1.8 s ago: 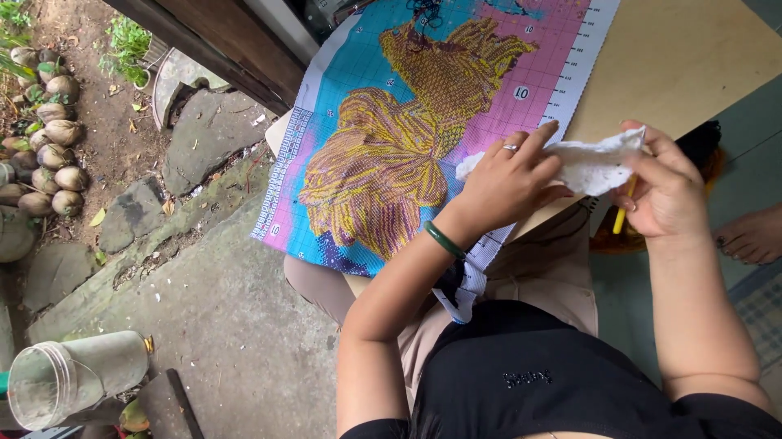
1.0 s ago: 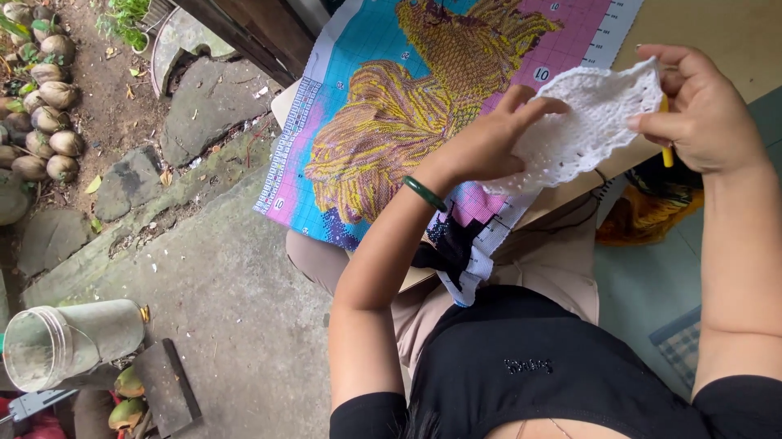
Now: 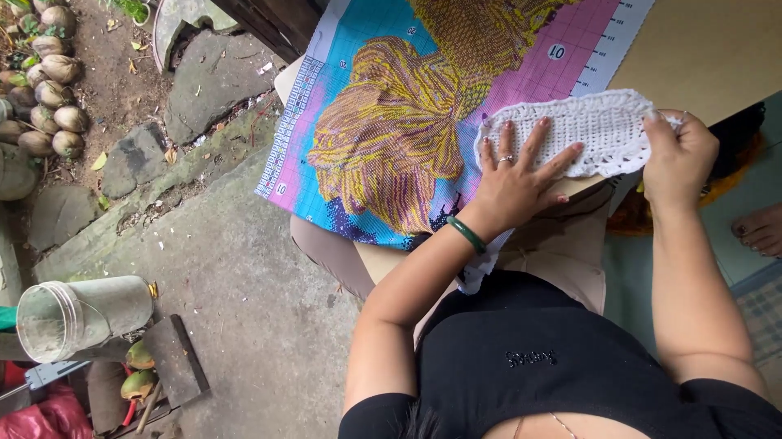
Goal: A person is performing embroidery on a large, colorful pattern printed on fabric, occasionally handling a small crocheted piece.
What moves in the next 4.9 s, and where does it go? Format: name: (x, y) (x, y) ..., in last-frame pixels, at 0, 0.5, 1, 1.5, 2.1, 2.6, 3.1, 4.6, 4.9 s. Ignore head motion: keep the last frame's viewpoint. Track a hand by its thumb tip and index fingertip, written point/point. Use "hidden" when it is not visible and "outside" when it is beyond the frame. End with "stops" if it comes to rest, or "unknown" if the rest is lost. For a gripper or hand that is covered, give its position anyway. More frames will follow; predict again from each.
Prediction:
white crocheted piece: (572, 135) (640, 128) (648, 133) stops
yellow-handled crochet hook: (641, 187) (707, 186) (709, 196) (714, 192) (717, 194) (721, 192) (721, 195) (723, 180) (723, 174)
left hand: (568, 195)/(577, 146) (559, 207)/(564, 154) (611, 153)/(624, 115) (667, 161)/(703, 121) (668, 162)/(708, 123) (665, 162)/(711, 130) (662, 167)/(708, 139) (670, 190)/(704, 142) (667, 200)/(700, 143)
right hand: (654, 120)/(651, 119) (735, 117)/(740, 111) (751, 128)/(745, 126) (753, 127)/(743, 122) (762, 123)/(749, 121) (753, 124)/(748, 118) (754, 127)/(748, 120) (744, 133)/(768, 105) (728, 149)/(759, 109)

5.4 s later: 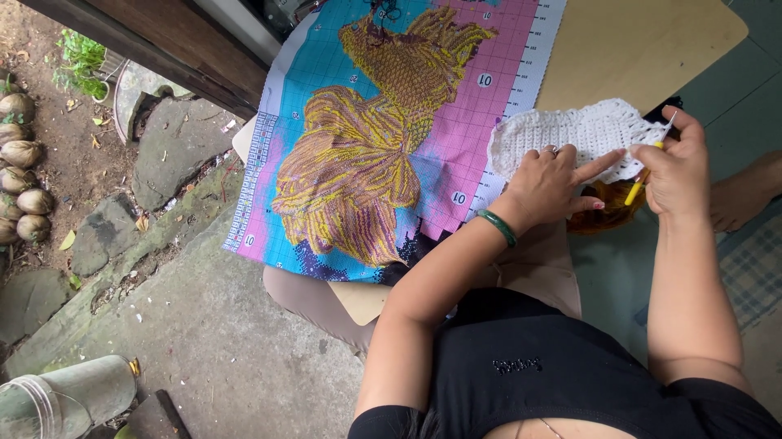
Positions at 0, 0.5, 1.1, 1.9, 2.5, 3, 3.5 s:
yellow-handled crochet hook: (645, 172) (645, 169) (643, 172) (639, 175) (640, 182) stops
right hand: (642, 150)/(666, 111) (643, 147)/(664, 111) (640, 146)/(658, 111) (638, 146)/(650, 113) stops

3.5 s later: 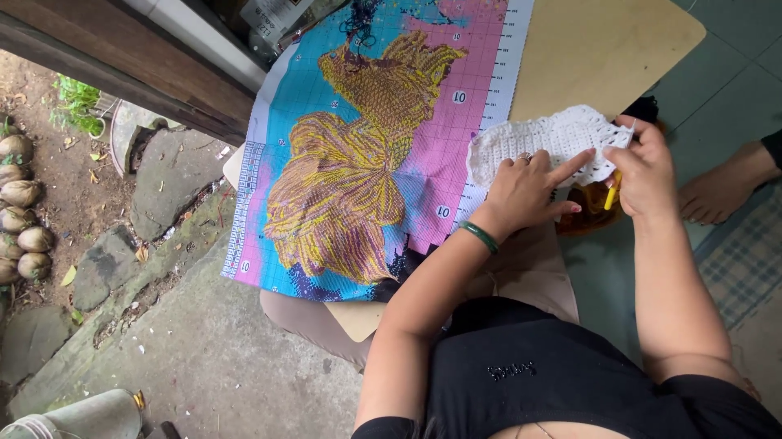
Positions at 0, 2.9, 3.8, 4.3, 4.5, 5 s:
left hand: (578, 206)/(591, 150) (307, 318)/(274, 298) (304, 314)/(250, 321) (309, 322)/(255, 330) (307, 320)/(259, 326) (301, 328)/(254, 339)
right hand: (612, 152)/(620, 121) (695, 126)/(703, 125) (686, 235)/(659, 233) (722, 65)/(746, 70) (610, 237)/(625, 253) (515, 291)/(534, 309)

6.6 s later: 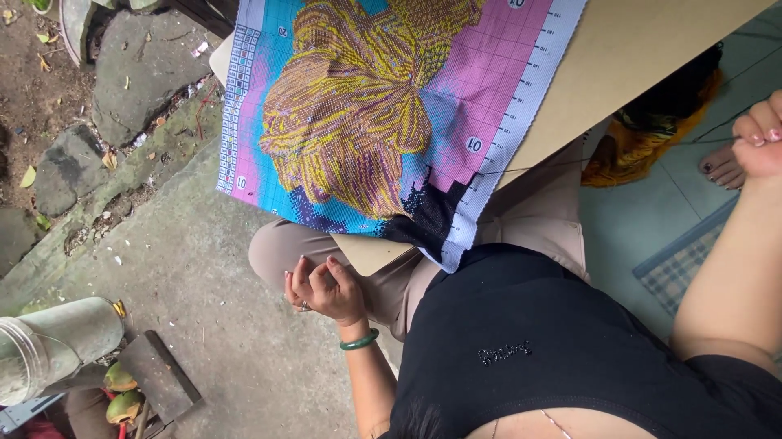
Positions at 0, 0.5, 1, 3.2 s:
needle with black thread: (538, 167) (599, 144) (581, 178) (513, 177)
left hand: (331, 262)/(333, 265) (575, 194)/(581, 144) (560, 188)/(560, 189) (445, 258)/(447, 230)
right hand: outside (632, 136)/(617, 132) (655, 108)/(628, 112) outside

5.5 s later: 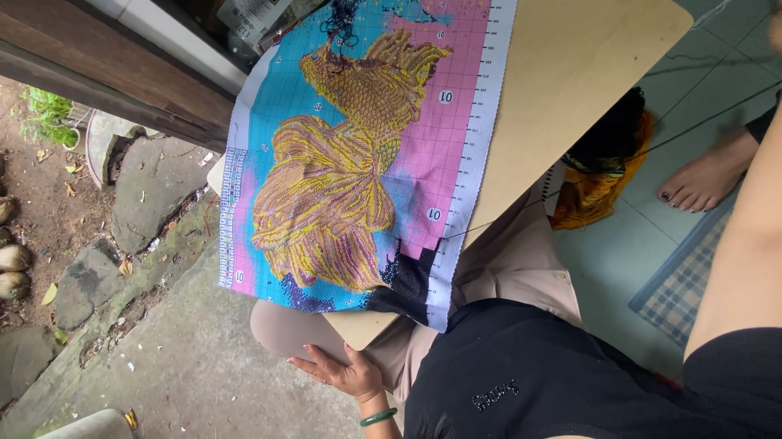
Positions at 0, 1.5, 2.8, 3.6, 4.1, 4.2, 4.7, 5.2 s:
colorful goldfish embroidery fabric: (367, 149) (367, 149) (367, 149) (367, 149) (368, 172) (373, 167) (364, 155) (367, 154)
needle with black thread: (599, 171) (481, 235) (486, 231) (466, 246) (433, 254) (433, 257) (478, 219) (461, 236)
left hand: (348, 345)/(309, 345) (346, 372)/(309, 382) (346, 371)/(306, 372) (369, 329)/(367, 317) (373, 305)/(369, 306) (385, 288)/(382, 287) (420, 257)/(415, 256) (422, 250)/(424, 248)
right hand: (759, 9)/(748, 17) (493, 247)/(493, 238) (499, 247)/(494, 240) (480, 252)/(473, 240) (438, 251)/(446, 249) (435, 258)/(441, 257) (540, 182)/(579, 145) (661, 138)/(655, 130)

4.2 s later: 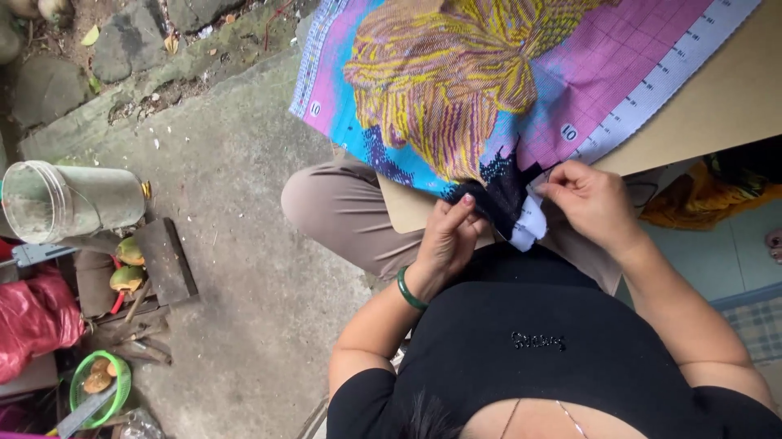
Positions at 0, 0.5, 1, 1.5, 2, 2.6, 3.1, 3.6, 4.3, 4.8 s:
colorful goldfish embroidery fabric: (511, 51) (508, 30) (510, 32) (515, 48) (502, 45) (507, 43) (508, 48) stops
needle with black thread: (535, 187) (610, 168) (586, 177) (559, 187) (545, 179) (526, 216) (539, 183) (559, 160) (557, 161) (536, 192)
left hand: (474, 195)/(466, 192) (526, 181)/(519, 177) (531, 174)/(531, 172) (535, 161)/(532, 160) (542, 162)/(535, 157) (547, 166)/(536, 150) (539, 164)/(533, 152) (537, 164)/(545, 162) (537, 164)/(544, 160) (544, 167)/(534, 153)
right hand: (536, 189)/(545, 190) (718, 157)/outside outside (557, 191)/(576, 146) (547, 180)/(548, 180) (529, 215)/(530, 218) (537, 189)/(565, 178) (573, 153)/(573, 151) (570, 154)/(574, 153) (540, 195)/(543, 197)

